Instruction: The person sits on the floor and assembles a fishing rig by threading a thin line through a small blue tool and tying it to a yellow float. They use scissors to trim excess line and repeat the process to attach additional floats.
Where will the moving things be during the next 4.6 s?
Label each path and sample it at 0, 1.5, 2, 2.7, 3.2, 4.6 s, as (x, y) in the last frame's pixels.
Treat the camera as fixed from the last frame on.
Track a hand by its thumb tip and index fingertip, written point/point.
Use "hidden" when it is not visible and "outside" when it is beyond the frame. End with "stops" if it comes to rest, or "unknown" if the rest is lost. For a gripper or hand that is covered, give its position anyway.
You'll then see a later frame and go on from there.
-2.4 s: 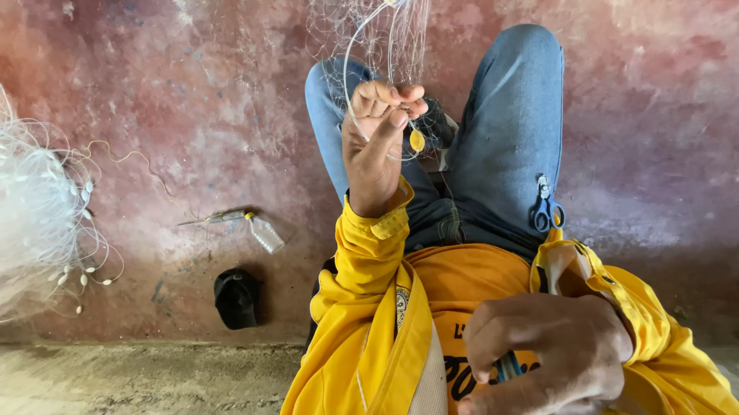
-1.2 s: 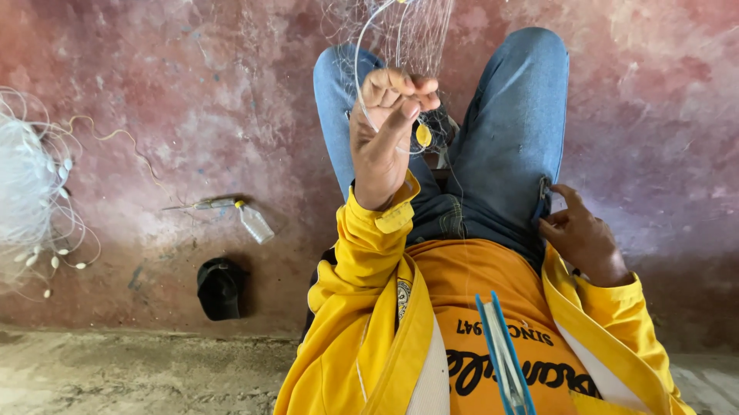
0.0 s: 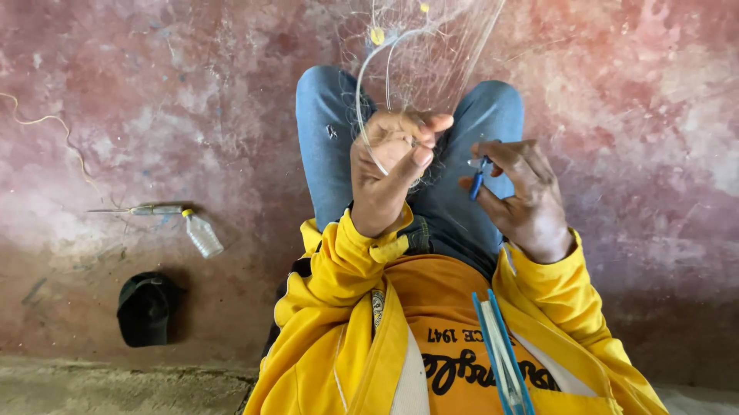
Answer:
clear fishing net with yellow floats: (410, 75) (442, 67) (441, 70) (423, 69) (431, 52) outside
blue-handled scissors: (478, 179) (490, 159) (494, 157) (518, 170) (492, 230) (488, 210)
left hand: (429, 155)/(423, 140) (433, 182)/(465, 154) (440, 170)/(470, 155) (417, 139)/(432, 113) (396, 95)/(417, 76) (349, 45)/(368, 29)
right hand: (460, 179)/(474, 147) (477, 155)/(494, 124) (481, 153)/(498, 126) (497, 185)/(519, 141) (487, 259)/(495, 224) (482, 239)/(494, 197)

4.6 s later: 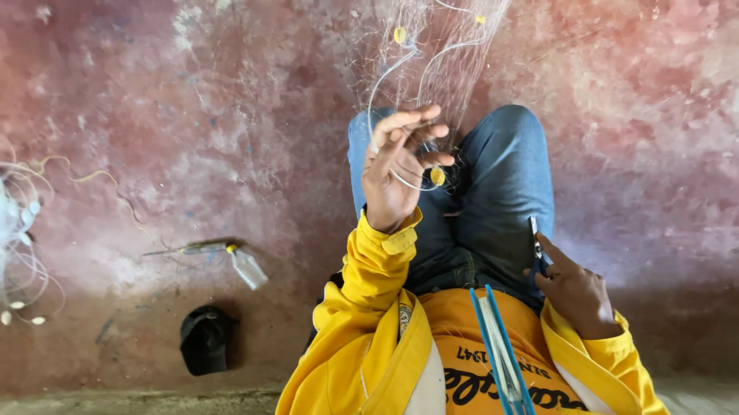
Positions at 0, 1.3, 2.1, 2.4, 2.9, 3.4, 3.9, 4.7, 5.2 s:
clear fishing net with yellow floats: (425, 78) (469, 100) (443, 114) (435, 119) (440, 123) (449, 125) (458, 130) (490, 120) (502, 115)
blue-handled scissors: (536, 250) (566, 287) (575, 285) (577, 302) (578, 297) (564, 278) (589, 283) stops
light blue netting needle: (501, 352) (501, 352) (501, 352) (501, 352) (501, 352) (501, 352) (501, 352) (515, 276) (525, 216)
left hand: (398, 137)/(415, 121) (425, 159)/(430, 151) (372, 160)/(375, 142) (374, 162)/(376, 152) (381, 160)/(385, 152) (401, 165)/(406, 155) (415, 166)/(423, 154) (449, 160)/(462, 150) (466, 146)/(491, 138)
right hand: (531, 276)/(539, 232) (538, 294)/(546, 244) (533, 286)/(541, 231) (546, 306)/(540, 252) (543, 296)/(546, 242) (533, 267)/(553, 245) (562, 264)/(572, 234) (568, 304)/(545, 293) (519, 235)/(522, 220)

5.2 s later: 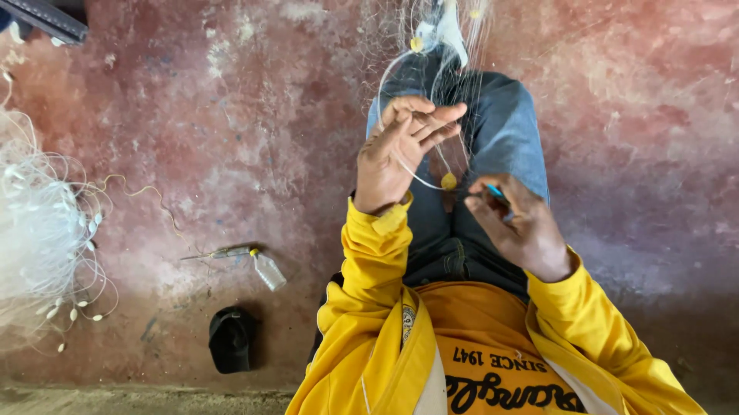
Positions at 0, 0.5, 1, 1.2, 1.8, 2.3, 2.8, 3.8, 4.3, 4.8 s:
clear fishing net with yellow floats: (430, 83) (444, 84) (448, 86) (438, 93) (427, 108) (401, 114) (400, 113) (405, 108) (376, 118) (360, 117)
light blue netting needle: (495, 194) (538, 204) (556, 194) (555, 198) (539, 204) (539, 216) (469, 233) (468, 240) (530, 219) (540, 227)
left hand: (400, 115)/(424, 106) (366, 119)/(362, 110) (360, 148)/(367, 160) (344, 157)/(353, 161) (355, 179)/(367, 185) (359, 179)/(370, 181) (363, 187)/(370, 190) (413, 191)/(420, 178) (371, 174)/(375, 165) (344, 184)/(344, 184)
right hand: (472, 205)/(473, 189) (516, 205)/(511, 194) (531, 198)/(534, 192) (531, 202)/(535, 196) (518, 211)/(513, 192) (510, 219)/(512, 188) (453, 240)/(443, 198) (444, 250)/(434, 210) (515, 234)/(512, 208) (534, 256)/(540, 222)

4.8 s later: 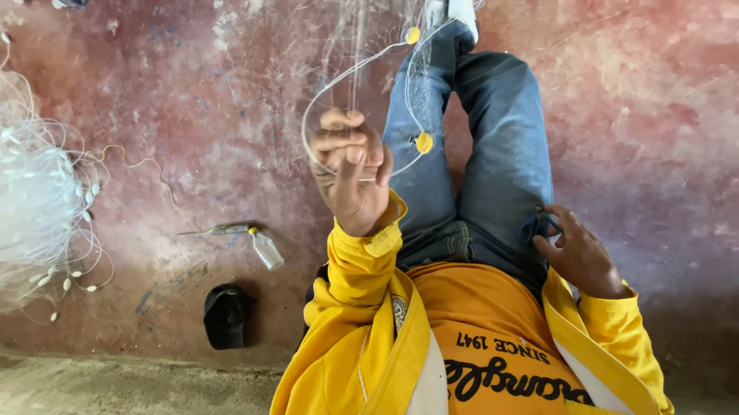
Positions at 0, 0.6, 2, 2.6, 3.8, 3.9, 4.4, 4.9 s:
clear fishing net with yellow floats: (381, 75) (386, 86) (404, 98) (428, 84) (447, 84) (449, 84) stops
blue-handled scissors: (537, 225) (536, 227) (483, 233) (476, 127) (478, 117) (481, 118) (499, 117) (508, 118)
light blue netting needle: (544, 214) (553, 226) (541, 228) (522, 169) (519, 178) (520, 178) (527, 176) (533, 179)
left hand: (359, 146)/(360, 144) (381, 154)/(383, 154) (419, 193)/(425, 193) (458, 180)/(426, 191) (482, 198)/(452, 208) (485, 198)/(454, 208) (492, 197)/(460, 207) (493, 200)/(464, 210)
right hand: (538, 242)/(545, 209) (537, 241)/(544, 211) (508, 257)/(514, 219) (475, 167)/(499, 143) (478, 161)/(495, 144) (479, 157)/(496, 142) (487, 149)/(505, 135) (491, 149)/(512, 136)

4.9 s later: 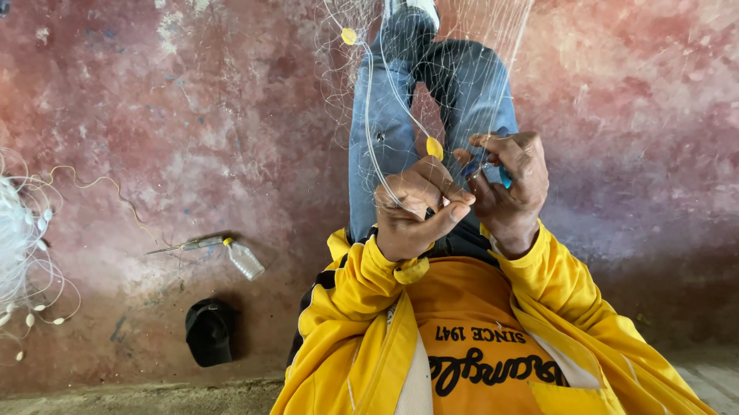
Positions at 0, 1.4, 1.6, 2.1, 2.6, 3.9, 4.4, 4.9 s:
clear fishing net with yellow floats: (416, 86) (422, 89) (421, 90) (410, 88) (375, 86) (380, 96) (386, 96) (389, 96)
blue-handled scissors: (475, 166) (481, 166) (481, 166) (483, 157) (496, 161) (457, 188) (462, 187) (464, 187)
light blue netting needle: (505, 176) (508, 179) (505, 178) (503, 172) (506, 179) (489, 205) (494, 210) (494, 211)
left hand: (468, 204)/(439, 216) (473, 207)/(446, 216) (472, 206)/(444, 220) (452, 177)/(429, 194) (408, 154)/(397, 168) (429, 169)/(415, 181) (441, 174)/(429, 183) (448, 177)/(433, 184)
right hand: (461, 148)/(481, 134) (461, 146)/(481, 137) (463, 148)/(479, 140) (456, 156)/(474, 146) (460, 175)/(482, 156) (448, 199)/(459, 171) (454, 191)/(464, 168) (456, 188)/(464, 167)

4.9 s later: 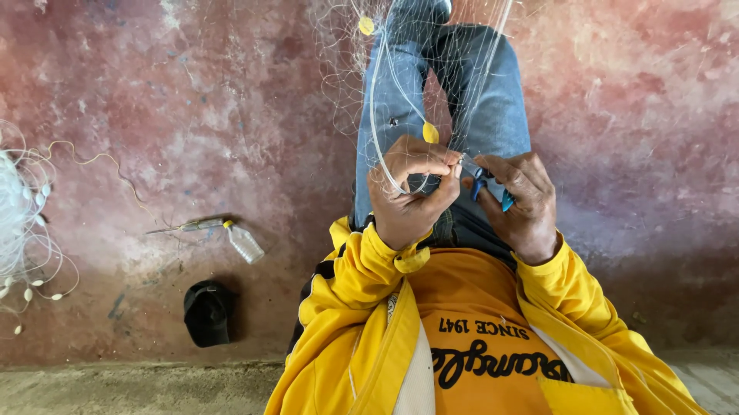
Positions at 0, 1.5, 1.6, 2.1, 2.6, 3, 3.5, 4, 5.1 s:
clear fishing net with yellow floats: (409, 76) (410, 79) (409, 80) (406, 78) (403, 76) (372, 76) (375, 80) (388, 81) (397, 82)
blue-handled scissors: (477, 176) (479, 172) (479, 172) (477, 169) (490, 168) (526, 204) (523, 205) (465, 187) (468, 177)
light blue netting needle: (507, 202) (508, 196) (508, 195) (503, 192) (516, 185) (546, 222) (547, 219) (491, 206) (495, 202)
left hand: (465, 164)/(450, 171) (464, 160)/(455, 169) (462, 158)/(454, 169) (456, 150)/(450, 164) (444, 145)/(433, 153) (387, 122)/(384, 115) (392, 141)/(384, 144) (437, 169)/(416, 173) (446, 175)/(430, 182)
right hand: (469, 177)/(479, 156) (472, 170)/(482, 150) (473, 168)/(483, 149) (471, 168)/(480, 150) (474, 180)/(486, 157) (529, 225)/(530, 182) (513, 225)/(518, 192) (454, 194)/(463, 167) (459, 176)/(467, 154)

